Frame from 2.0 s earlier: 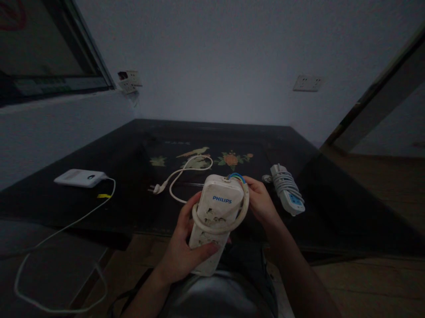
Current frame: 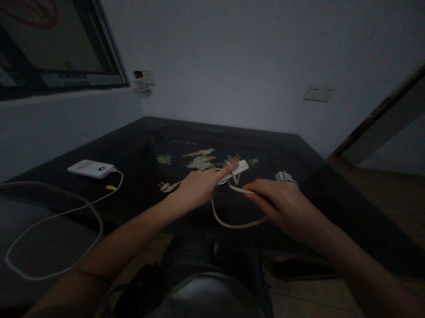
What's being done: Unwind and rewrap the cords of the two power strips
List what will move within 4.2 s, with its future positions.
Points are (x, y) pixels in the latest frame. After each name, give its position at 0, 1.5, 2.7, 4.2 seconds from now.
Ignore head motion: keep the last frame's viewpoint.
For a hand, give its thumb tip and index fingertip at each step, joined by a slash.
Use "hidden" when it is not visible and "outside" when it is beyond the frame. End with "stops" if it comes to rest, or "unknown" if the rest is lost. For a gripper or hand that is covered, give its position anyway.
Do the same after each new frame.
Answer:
white Philips power strip with cord: (226, 174) (212, 162) (214, 183) (213, 188)
left hand: (217, 183)/(234, 164) (215, 173)/(213, 161) (217, 193)/(218, 177) (216, 197)/(219, 180)
right hand: (246, 194)/(241, 198) (237, 186)/(232, 192) (252, 175)/(249, 180) (271, 139)/(267, 145)

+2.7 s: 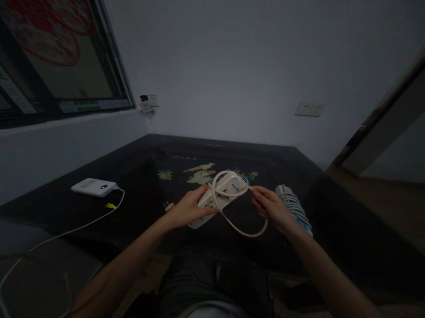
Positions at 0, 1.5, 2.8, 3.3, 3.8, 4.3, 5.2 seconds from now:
white Philips power strip with cord: (214, 200) (212, 206) (218, 237) (230, 245) (242, 252) (235, 236) (221, 215)
left hand: (217, 210)/(217, 194) (216, 214)/(218, 196) (203, 229)/(227, 229) unknown
right hand: (250, 191)/(248, 195) (263, 159)/(261, 164) (256, 153)/(250, 165) unknown

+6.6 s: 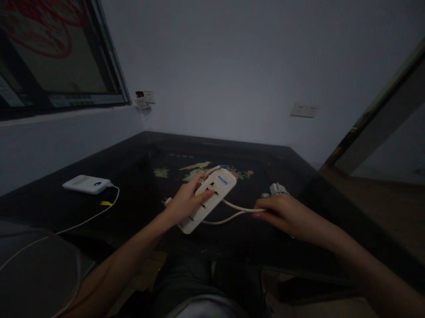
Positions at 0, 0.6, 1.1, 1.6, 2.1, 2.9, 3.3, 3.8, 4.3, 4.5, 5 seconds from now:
white Philips power strip with cord: (207, 201) (209, 205) (229, 225) (219, 206) (201, 183) (198, 184) (201, 185) (212, 214) stops
left hand: (213, 191)/(210, 183) (221, 201)/(217, 189) (233, 235)/(228, 210) (223, 205)/(220, 189) (205, 176)/(201, 172) (202, 176)/(197, 168) (210, 180)/(201, 169) (220, 220)/(217, 197) (217, 223)/(217, 196) (207, 221)/(209, 199) (202, 222)/(200, 211)
right hand: (254, 213)/(260, 221) (236, 199)/(243, 199) (226, 201)/(232, 198) (225, 191)/(229, 194) (223, 193)/(219, 196) (223, 206)/(221, 208) (227, 189)/(227, 195) (224, 205)/(224, 192) (221, 214)/(221, 209) (222, 213)/(222, 209) (226, 219)/(224, 209)

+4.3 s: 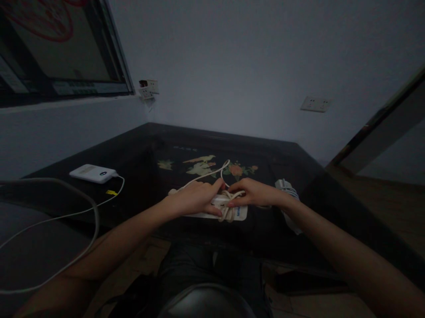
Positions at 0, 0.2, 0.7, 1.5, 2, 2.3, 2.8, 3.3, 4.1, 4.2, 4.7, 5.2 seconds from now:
white Philips power strip with cord: (215, 208) (216, 207) (217, 208) (226, 223) (231, 233) (236, 218) (209, 168) (195, 166) (213, 192) (215, 195) (230, 222) (233, 173)
left hand: (221, 216)/(222, 190) (212, 213)/(214, 192) (206, 214)/(204, 204) (206, 221)/(209, 211) unknown
right hand: (227, 208)/(226, 202) (227, 206)/(227, 203) (232, 212)/(229, 202) (235, 218)/(241, 221) (236, 217)/(233, 209) (231, 192)/(228, 193) (229, 193)/(223, 192) (231, 197)/(223, 198) (229, 180)/(235, 180) (228, 180)/(235, 179) (223, 195)/(236, 193) unknown

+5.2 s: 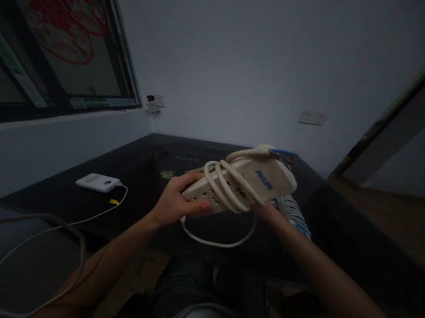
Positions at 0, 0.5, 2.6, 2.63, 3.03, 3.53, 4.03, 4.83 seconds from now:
white Philips power strip with cord: (234, 185) (258, 69) (240, 126) (236, 123) (214, 119) (209, 134) (221, 172) (258, 294)
left hand: (214, 207)/(211, 185) (226, 106)/(223, 108) (225, 144)/(224, 137) (223, 139)/(221, 135) (210, 131)/(206, 132) (204, 143)/(197, 139) (212, 181)/(210, 171) (227, 270)/(229, 258)

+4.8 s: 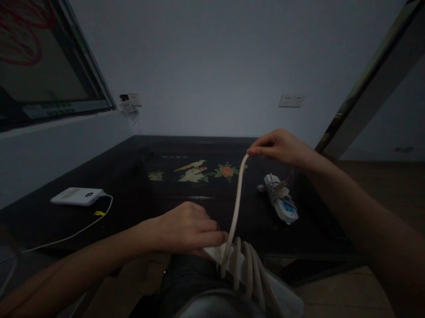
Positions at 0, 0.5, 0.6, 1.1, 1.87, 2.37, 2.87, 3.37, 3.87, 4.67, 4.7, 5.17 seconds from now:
white Philips power strip with cord: (247, 272) (199, 186) (191, 179) (186, 165) (163, 161) (195, 178) (210, 189) (211, 190) (204, 205) (244, 229) (246, 232) (248, 232)
left hand: (217, 257)/(220, 245) (188, 210)/(184, 189) (185, 198)/(184, 183) (180, 174)/(187, 176) (166, 171)/(166, 170) (194, 189)/(188, 184) (207, 197)/(202, 188) (208, 199)/(202, 190) unknown
right hand: (246, 151)/(248, 157) (249, 178)/(257, 192) (252, 178)/(259, 193) (246, 208)/(248, 216) (260, 228)/(245, 213) (244, 221)/(238, 221) (234, 201)/(235, 203) (257, 180)/(251, 193) (227, 171)/(217, 159) (206, 140)/(216, 142) (207, 144)/(217, 146) (219, 172)/(227, 174)

